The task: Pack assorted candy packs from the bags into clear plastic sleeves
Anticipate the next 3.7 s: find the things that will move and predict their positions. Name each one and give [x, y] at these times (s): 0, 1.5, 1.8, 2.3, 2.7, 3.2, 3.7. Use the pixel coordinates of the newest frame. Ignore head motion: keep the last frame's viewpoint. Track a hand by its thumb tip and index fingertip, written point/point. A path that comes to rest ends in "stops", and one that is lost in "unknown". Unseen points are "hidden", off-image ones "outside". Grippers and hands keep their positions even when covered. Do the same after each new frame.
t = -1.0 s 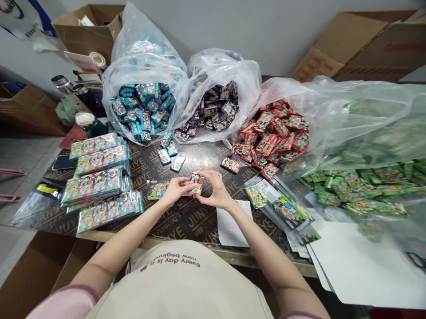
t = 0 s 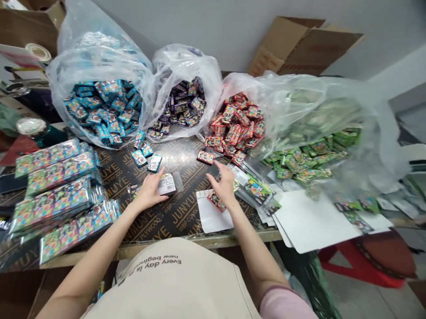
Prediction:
green candy pack: [235, 185] [178, 183] hidden hidden hidden hidden hidden
dark green reindeer mug: [47, 136] [47, 136] [47, 136] [50, 140] [32, 132] outside [100, 206]
domed mug lid with pastel beads: [31, 126] [31, 126] [31, 126] [34, 128] [12, 118] outside [88, 180]
left hand: [167, 196]/[165, 168] [167, 199]/[163, 169] [143, 180]/[134, 155] [47, 137]/[45, 141] unknown
right hand: [207, 176]/[212, 163] [181, 190]/[184, 167] [183, 167]/[192, 154] [180, 152]/[183, 148] [181, 152]/[181, 151] [178, 149]/[180, 145] [97, 225]/[81, 159]

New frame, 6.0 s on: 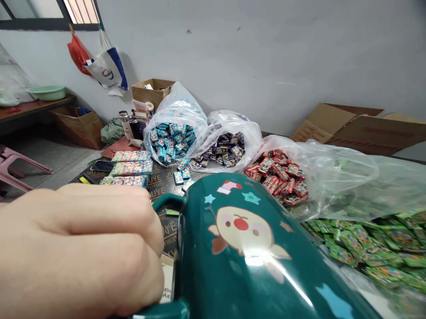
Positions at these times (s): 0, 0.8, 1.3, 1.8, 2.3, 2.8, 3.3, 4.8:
clear plastic sleeve with green printed card: [172, 213] [172, 213] [172, 213] [172, 213] [172, 213] [172, 213] [172, 213] [195, 243]
dark green reindeer mug: hidden hidden hidden [185, 209] [139, 142] [128, 144] [127, 143] [130, 148]
domed mug lid with pastel beads: hidden hidden hidden [203, 208] [134, 126] [125, 132] [125, 131] [128, 139]

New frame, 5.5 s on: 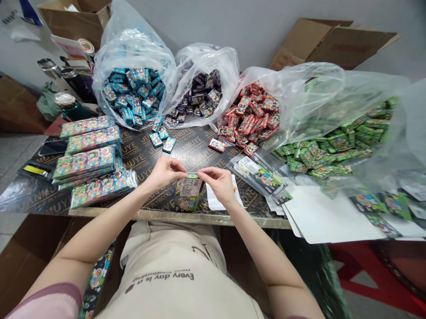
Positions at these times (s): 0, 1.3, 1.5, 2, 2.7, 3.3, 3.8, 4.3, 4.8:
clear plastic sleeve with green printed card: [189, 191] [187, 194] [188, 194] [188, 195] [187, 195] [187, 193] [188, 196] [173, 186] [169, 170]
left hand: [188, 175]/[187, 175] [186, 180]/[191, 183] [186, 181]/[192, 184] [186, 181]/[192, 184] [187, 181]/[192, 184] [186, 182]/[184, 186] [189, 184]/[186, 187] [166, 185]/[180, 169] [187, 180]/[190, 170]
right hand: [197, 173]/[197, 173] [209, 181]/[210, 181] [210, 181]/[210, 181] [211, 181]/[212, 181] [210, 179]/[210, 182] [190, 177]/[197, 178] [184, 183]/[189, 174] [217, 175]/[216, 173] [219, 177]/[216, 178]

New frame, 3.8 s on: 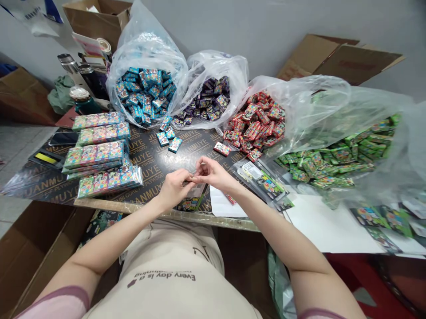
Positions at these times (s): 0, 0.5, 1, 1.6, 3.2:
clear plastic sleeve with green printed card: [193, 194] [178, 185] [175, 168] [187, 190] [183, 193]
left hand: [196, 182]/[193, 185] [172, 183]/[186, 168] [193, 179]/[196, 169] [191, 169]/[191, 171] [189, 181]/[184, 182]
right hand: [192, 180]/[197, 173] [220, 177]/[220, 175] [223, 179]/[219, 180] [196, 169]/[199, 161] [182, 177]/[192, 176]

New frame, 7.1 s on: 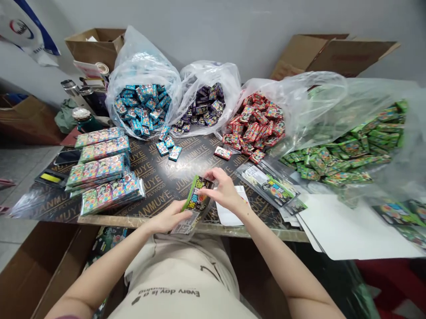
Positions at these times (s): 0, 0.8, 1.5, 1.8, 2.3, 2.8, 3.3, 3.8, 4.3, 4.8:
clear plastic sleeve with green printed card: [193, 206] [185, 202] [188, 185] [192, 190] [194, 198] [196, 201] [193, 201] [183, 195] [184, 199] [175, 202]
blue candy pack: [175, 153] [175, 153] [175, 153] [175, 153] [175, 153] [175, 153] [175, 153] [174, 153] [178, 152] [193, 178]
left hand: [193, 212]/[201, 205] [187, 194]/[192, 196] [186, 196]/[183, 193] [189, 192]/[189, 184] [190, 184]/[191, 182] [194, 190]/[193, 190] [190, 183]/[188, 185] [171, 198]/[170, 196] [195, 213]/[199, 189] [187, 213]/[191, 189]
right hand: [199, 187]/[207, 180] [199, 184]/[199, 166] [192, 197]/[192, 189] [204, 184]/[199, 179] [204, 182]/[201, 178] [205, 186]/[203, 186] [201, 191]/[203, 174] [174, 161]/[176, 147] [180, 160]/[181, 145] [192, 166]/[194, 163]

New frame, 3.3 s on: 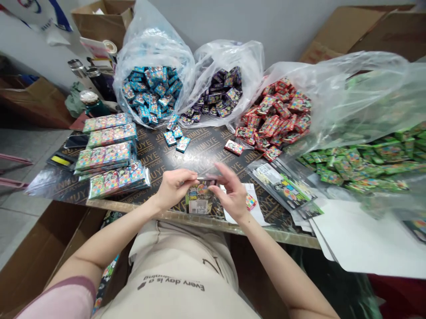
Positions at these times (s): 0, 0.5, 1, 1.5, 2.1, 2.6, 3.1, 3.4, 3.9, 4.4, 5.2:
clear plastic sleeve with green printed card: [199, 196] [188, 187] [189, 191] [180, 193] [178, 183] [184, 182] [182, 189] [181, 187] [183, 187] [182, 190] [182, 192]
blue candy pack: [183, 144] [181, 143] [185, 142] [199, 170] [216, 162] [212, 181] hidden hidden hidden hidden hidden
red candy pack: [234, 147] [234, 147] [234, 147] [234, 147] [234, 147] [234, 147] [230, 146] [201, 171] [230, 161] hidden hidden
left hand: [197, 177]/[196, 179] [176, 190]/[175, 187] [199, 206]/[206, 182] [191, 205]/[196, 182] [190, 192]/[187, 164] [194, 193]/[197, 163] [195, 199]/[199, 174] [199, 166]/[200, 171] [199, 192]/[197, 172] [196, 207]/[199, 177] [193, 207]/[199, 177]
right hand: [209, 186]/[212, 168] [181, 152]/[183, 137] [187, 151]/[189, 136] [200, 159]/[202, 156] [214, 175]/[220, 152] [213, 196]/[213, 171] [231, 146]/[233, 143] [212, 170]/[203, 172] [224, 168]/[229, 152] [202, 112]/[204, 91] [198, 109]/[192, 98]

